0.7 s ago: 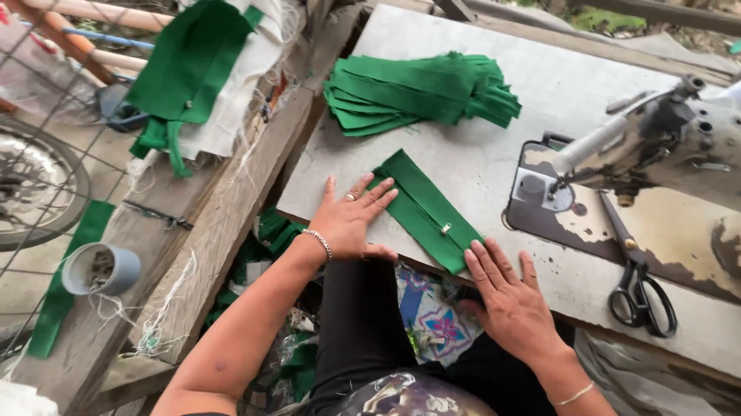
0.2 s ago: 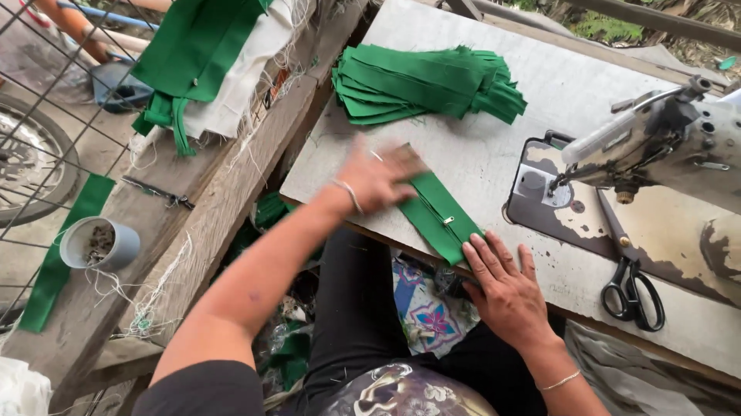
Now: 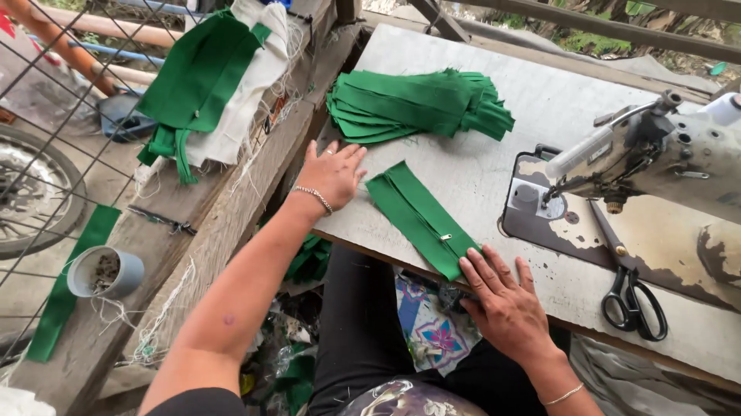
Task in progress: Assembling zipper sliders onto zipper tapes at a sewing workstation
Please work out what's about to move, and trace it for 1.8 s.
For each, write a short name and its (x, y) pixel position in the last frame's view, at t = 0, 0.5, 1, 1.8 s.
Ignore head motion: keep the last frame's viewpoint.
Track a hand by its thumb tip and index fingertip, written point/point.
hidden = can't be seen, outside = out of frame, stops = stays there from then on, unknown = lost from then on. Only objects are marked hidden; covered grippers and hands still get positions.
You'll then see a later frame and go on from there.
green fabric zipper panel with metal slider: (421, 220) (421, 220) (400, 208) hidden
left hand: (365, 170)/(368, 147) (335, 161)/(329, 171) (362, 175)/(361, 176) (312, 205)/(309, 206)
right hand: (464, 296)/(462, 259) (462, 299)/(462, 260) (465, 319)/(463, 272) (604, 298)/(634, 278)

